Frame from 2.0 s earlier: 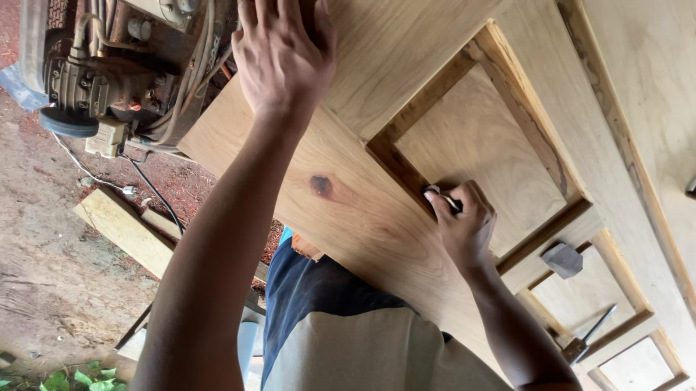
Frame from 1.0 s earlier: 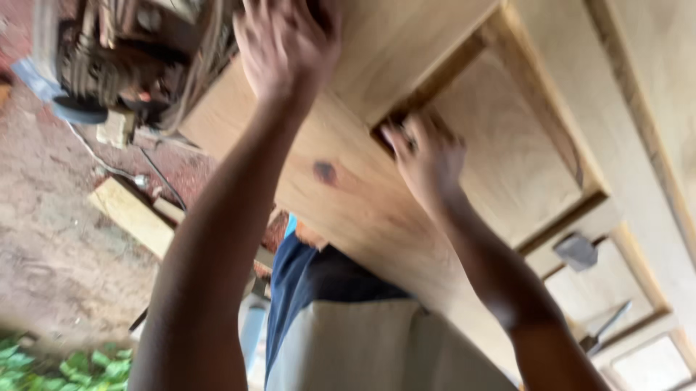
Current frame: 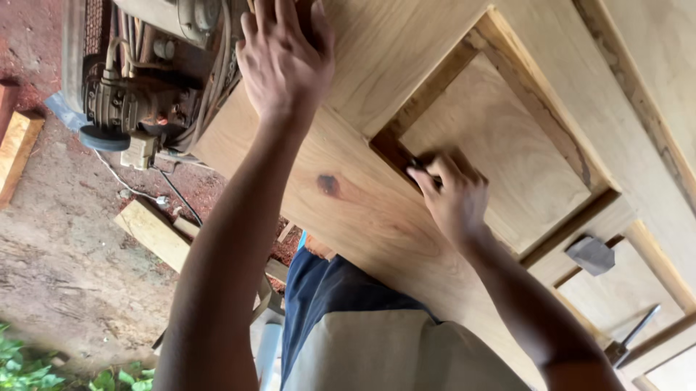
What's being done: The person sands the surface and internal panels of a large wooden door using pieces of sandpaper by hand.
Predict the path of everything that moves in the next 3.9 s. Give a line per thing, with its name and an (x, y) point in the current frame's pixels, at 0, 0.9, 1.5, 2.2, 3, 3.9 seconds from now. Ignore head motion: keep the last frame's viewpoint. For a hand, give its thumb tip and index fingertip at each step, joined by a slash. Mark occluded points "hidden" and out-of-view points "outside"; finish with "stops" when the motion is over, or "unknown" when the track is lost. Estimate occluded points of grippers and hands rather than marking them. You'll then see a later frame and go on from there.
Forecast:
small folded dark sandpaper: (424, 171) (486, 282) (390, 149) (512, 278) (482, 253) (568, 123)
left hand: (316, 7)/(290, 5) (318, 9)/(294, 22) outside/(294, 13) (329, 11)/outside (492, 253)/(471, 248) (565, 129)/(568, 120)
right hand: (409, 165)/(422, 168) (498, 289)/(487, 279) (402, 181)/(392, 158) (519, 299)/(522, 285) (579, 336)/(579, 329) (589, 327)/(575, 324)

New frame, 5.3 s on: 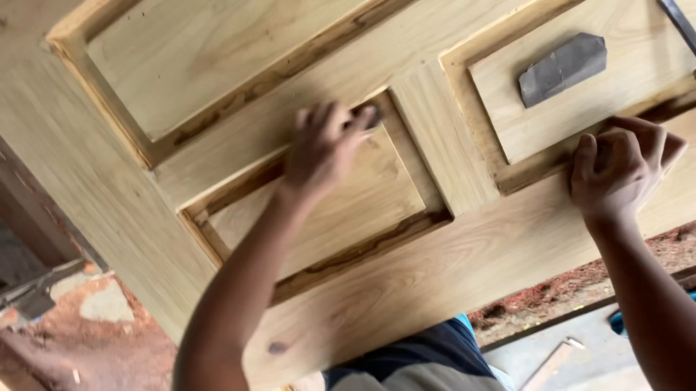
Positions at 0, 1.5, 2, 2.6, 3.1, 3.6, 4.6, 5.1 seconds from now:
small folded dark sandpaper: (367, 117) (302, 286) (277, 172) (228, 197) (222, 202) (211, 205) (199, 215) (199, 211)
left hand: (363, 129)/(373, 99) (294, 286)/(293, 298) (109, 243)/(95, 247) (103, 241)/(79, 247) (104, 242)/(78, 249) (106, 239)/(81, 247) (113, 235)/(83, 245) (111, 237)/(93, 248)
right hand: (598, 140)/(598, 154) (336, 315)/(317, 283) (297, 163)/(275, 171) (246, 185)/(218, 207) (233, 192)/(219, 202) (232, 190)/(201, 211) (208, 204)/(198, 214) (206, 195)/(198, 209)

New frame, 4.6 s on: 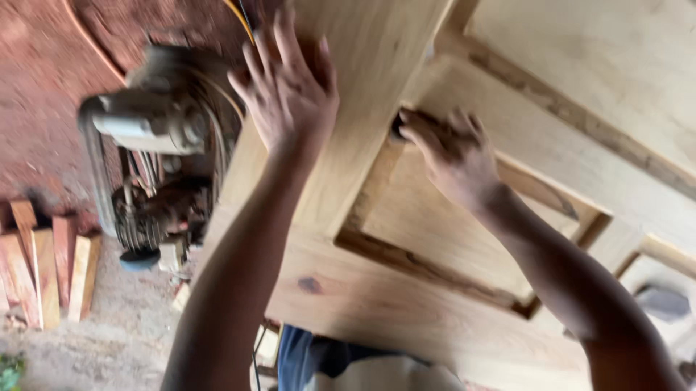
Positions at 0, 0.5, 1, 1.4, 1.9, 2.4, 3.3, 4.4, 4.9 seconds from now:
small folded dark sandpaper: (401, 125) (401, 119) (401, 121) (434, 138) (400, 123) (407, 124) (511, 166) (456, 136) (404, 113)
left hand: (321, 41)/(282, 8) (318, 39)/(279, 19) (316, 39)/(278, 10) (318, 39)/(284, 7) (318, 40)/(282, 7) (320, 36)/(283, 22) (317, 41)/(284, 7) stops
right hand: (423, 128)/(406, 125) (426, 119)/(410, 120) (426, 127)/(403, 120) (456, 141)/(440, 134) (424, 126)/(403, 120) (437, 134)/(412, 121) (494, 173)/(518, 158) (438, 136)/(458, 136) (392, 112)/(426, 124)

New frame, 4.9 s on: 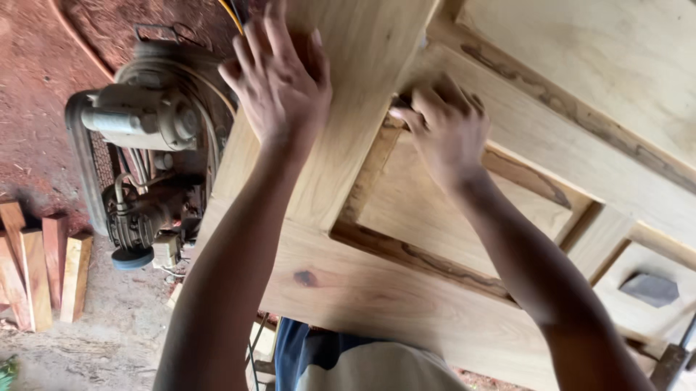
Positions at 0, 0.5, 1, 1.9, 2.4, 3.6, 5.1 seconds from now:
small folded dark sandpaper: (400, 106) (441, 129) (433, 120) (459, 134) (403, 106) (466, 135) (510, 157)
right hand: (389, 106)/(423, 117) (425, 125)/(450, 135) (427, 110)/(435, 115) (452, 127)/(463, 140) (400, 87)/(429, 119) (460, 124)/(457, 132) (500, 158)/(508, 157)

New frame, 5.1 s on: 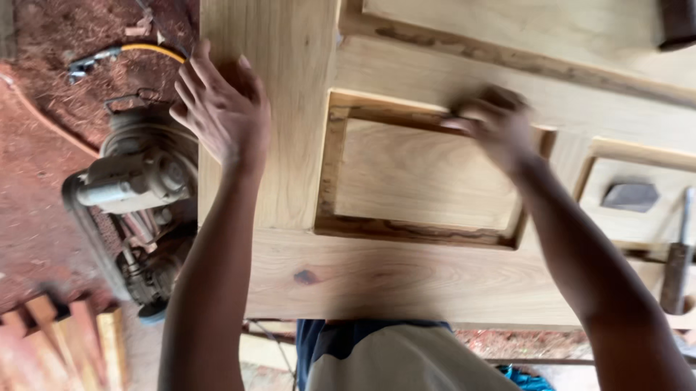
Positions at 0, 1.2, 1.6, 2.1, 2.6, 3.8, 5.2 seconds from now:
small folded dark sandpaper: (452, 116) (339, 173) (348, 161) (349, 126) (345, 143) (342, 178) (344, 127)
left hand: (240, 58)/(205, 44) (331, 204)/(338, 178) (356, 188)/(345, 152) (356, 149)/(345, 116) (349, 167)/(337, 130) (345, 200)/(335, 167) (352, 146)/(331, 107)
right hand: (444, 120)/(451, 117) (495, 222)/(508, 218) (510, 223)/(513, 221) (507, 226)/(509, 226) stops

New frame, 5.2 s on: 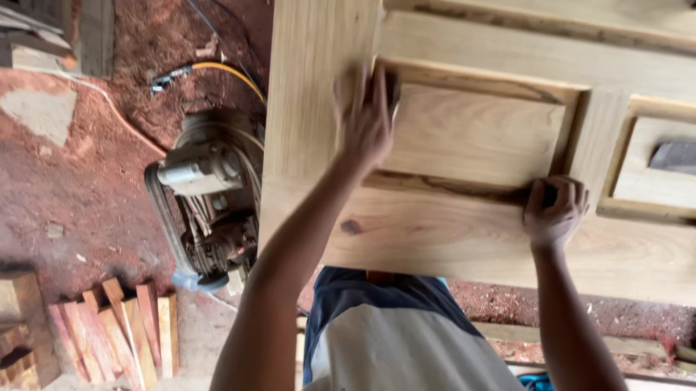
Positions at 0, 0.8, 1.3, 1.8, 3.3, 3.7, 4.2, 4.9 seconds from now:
small folded dark sandpaper: (389, 87) (363, 224) (362, 219) (371, 135) (379, 92) (375, 89) (381, 78) (376, 93)
left hand: (395, 107)/(379, 67) (358, 202)/(351, 175) (361, 198)/(364, 179) (336, 110)/(312, 82) (329, 101)/(319, 81) stops
right hand: (541, 184)/(546, 183) (350, 241)/(356, 228) (354, 242)/(376, 198) (362, 160)/(370, 128) (366, 111)/(379, 79) (365, 109)/(376, 89) (373, 100)/(393, 66) (364, 113)/(378, 91)

